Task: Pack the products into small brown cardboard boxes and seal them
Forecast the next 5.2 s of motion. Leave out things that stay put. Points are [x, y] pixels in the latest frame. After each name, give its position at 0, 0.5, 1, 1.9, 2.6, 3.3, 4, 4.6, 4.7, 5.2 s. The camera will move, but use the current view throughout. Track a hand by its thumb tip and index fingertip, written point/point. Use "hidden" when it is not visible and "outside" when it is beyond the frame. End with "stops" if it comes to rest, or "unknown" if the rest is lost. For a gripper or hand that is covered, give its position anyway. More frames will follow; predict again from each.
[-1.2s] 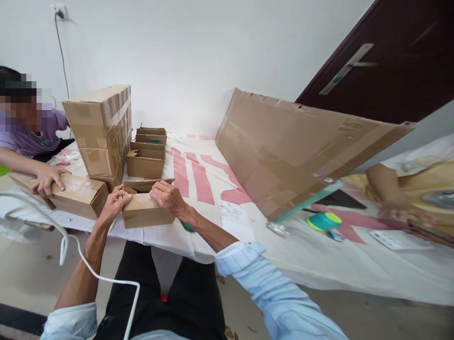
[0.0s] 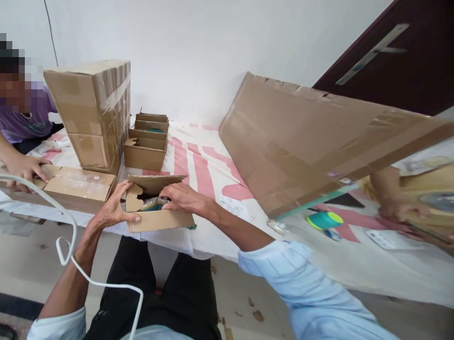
small brown cardboard box: [157, 205] [158, 203] [160, 210] [160, 210] [160, 210] [160, 210] [165, 197] [173, 199] [171, 198] [158, 174]
blue snack packet: [153, 205] [156, 197] [166, 171] [153, 151] [165, 111] [161, 146] [141, 118] [154, 160] [152, 163] hidden
left hand: [141, 219]/[135, 182] [142, 218]/[133, 182] [152, 185]/[147, 167] [143, 141]/[133, 150] [140, 103]/[134, 110] [145, 141]/[137, 142] [127, 129]/[124, 125] [142, 161]/[143, 158] [142, 160]/[143, 156] [144, 173]/[143, 176]
right hand: [163, 206]/[163, 202] [163, 185]/[164, 192] [183, 139]/[189, 151] [168, 149]/[171, 152] [196, 119]/[191, 119] [176, 150]/[175, 145] [171, 181]/[168, 176] [180, 185]/[175, 187] [179, 184]/[175, 187] [170, 164]/[170, 169]

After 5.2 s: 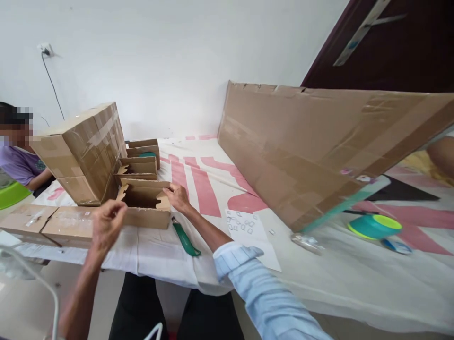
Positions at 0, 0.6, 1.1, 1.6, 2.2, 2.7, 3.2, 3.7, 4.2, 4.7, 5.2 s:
small brown cardboard box: [145, 204] [139, 195] [140, 176] [144, 163] [146, 156] [145, 160] stops
green utility knife: [185, 239] [185, 239] [185, 239] [185, 239] [185, 239] [185, 239] [182, 229] [212, 242] [213, 256] [145, 327] [145, 327]
small brown cardboard box with clear tape: [70, 227] [70, 227] [70, 227] [70, 227] [70, 227] [70, 227] [70, 227] [70, 227] [88, 230] [130, 235] [137, 238]
left hand: [127, 206]/[128, 209] [148, 206]/[145, 211] [148, 188]/[146, 191] [151, 174]/[148, 177] [153, 166]/[151, 169] [158, 171]/[155, 165] [156, 211]/[153, 203] [115, 241]/[117, 230] [87, 252]/[81, 224] [126, 258]/[123, 233] [111, 252]/[112, 218]
right hand: [162, 189]/[163, 193] [174, 209]/[171, 200] [192, 228]/[188, 224] [193, 227]/[190, 225] [195, 227]/[191, 225] [193, 228]/[192, 226] [184, 243]/[184, 232] [216, 247]/[216, 241] [223, 250]/[229, 243] [191, 241]/[194, 228] [157, 242]/[164, 220]

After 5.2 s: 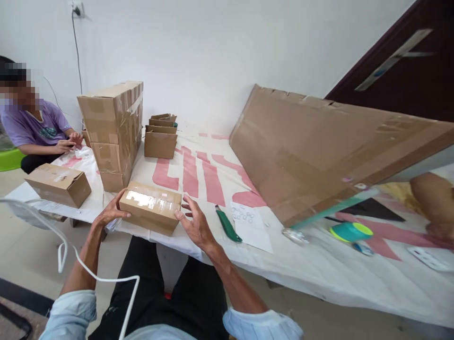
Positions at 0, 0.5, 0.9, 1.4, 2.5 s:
small brown cardboard box with clear tape: [151, 208] [175, 208] [180, 208] [185, 210] [187, 211]
small white sticker: hidden [148, 201] [148, 201] [177, 198] hidden
left hand: [131, 214]/[129, 188] [154, 227]/[149, 190] [165, 229]/[161, 193] [177, 231]/[174, 191] [181, 230]/[181, 190]

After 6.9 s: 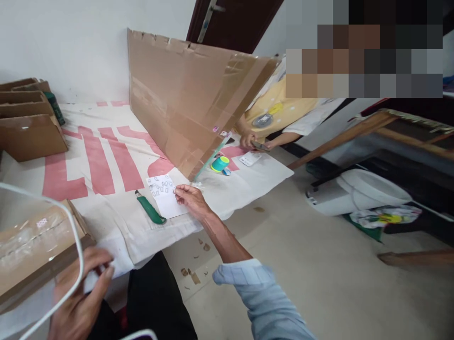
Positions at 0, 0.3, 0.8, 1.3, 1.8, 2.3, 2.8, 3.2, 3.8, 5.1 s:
small white sticker: [175, 190] [150, 223] [150, 227] [150, 228] [154, 231] [175, 190] stops
right hand: [173, 190]/[173, 194] [152, 221]/[151, 223] [150, 223]/[150, 225] [150, 230]/[151, 228] [153, 233]/[154, 234] [177, 192]/[174, 196] [175, 193]/[172, 198] [176, 192]/[173, 196] [175, 191]/[176, 197] [175, 195]/[174, 193]

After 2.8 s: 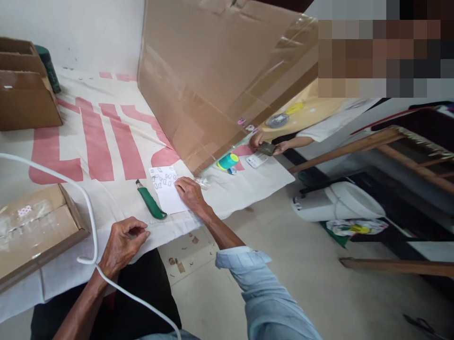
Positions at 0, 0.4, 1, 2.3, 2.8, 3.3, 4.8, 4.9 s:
green utility knife: [150, 202] [150, 202] [150, 202] [150, 202] [150, 202] [150, 202] [125, 203] [94, 238]
small brown cardboard box with clear tape: [37, 233] [37, 233] [37, 233] [37, 233] [37, 233] hidden [87, 231] [87, 230]
left hand: [147, 232]/[148, 232] [147, 231]/[149, 232] [147, 229]/[149, 232] [142, 234]/[145, 237] [71, 288]/[74, 291] unknown
right hand: [176, 185]/[172, 190] [177, 185]/[173, 189] [177, 184]/[177, 190] [176, 188]/[175, 185] [176, 190]/[173, 184] [175, 194]/[174, 186] [135, 212]/[129, 202] [104, 236]/[102, 226]

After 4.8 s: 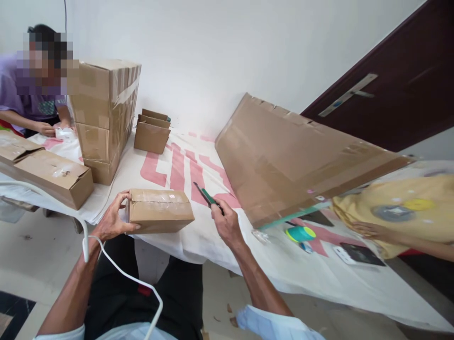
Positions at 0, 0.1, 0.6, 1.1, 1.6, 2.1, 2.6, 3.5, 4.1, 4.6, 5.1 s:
green utility knife: [208, 196] [195, 197] [162, 195] [158, 193] [209, 200] hidden hidden [204, 223] stops
small brown cardboard box with clear tape: [160, 211] [160, 210] [159, 212] [158, 211] [155, 204] [157, 202] [158, 205] [162, 204] [162, 204] [180, 204] [191, 172]
yellow snack box: hidden hidden hidden hidden hidden hidden [158, 206] [158, 202] [159, 199] [176, 169] [181, 173]
left hand: [139, 226]/[133, 200] [139, 226]/[135, 199] [139, 227]/[138, 196] [137, 222]/[136, 194] [133, 219]/[131, 183] [133, 217]/[130, 179] [130, 215]/[130, 181] [132, 214]/[131, 182] [131, 213]/[130, 181] [140, 196]/[138, 168] [134, 166]/[126, 153]
right hand: [210, 206]/[205, 201] [198, 201]/[193, 199] [162, 196]/[157, 199] [158, 195]/[168, 195] [208, 201]/[205, 201] [174, 200]/[169, 196] [174, 226]/[166, 223] unknown

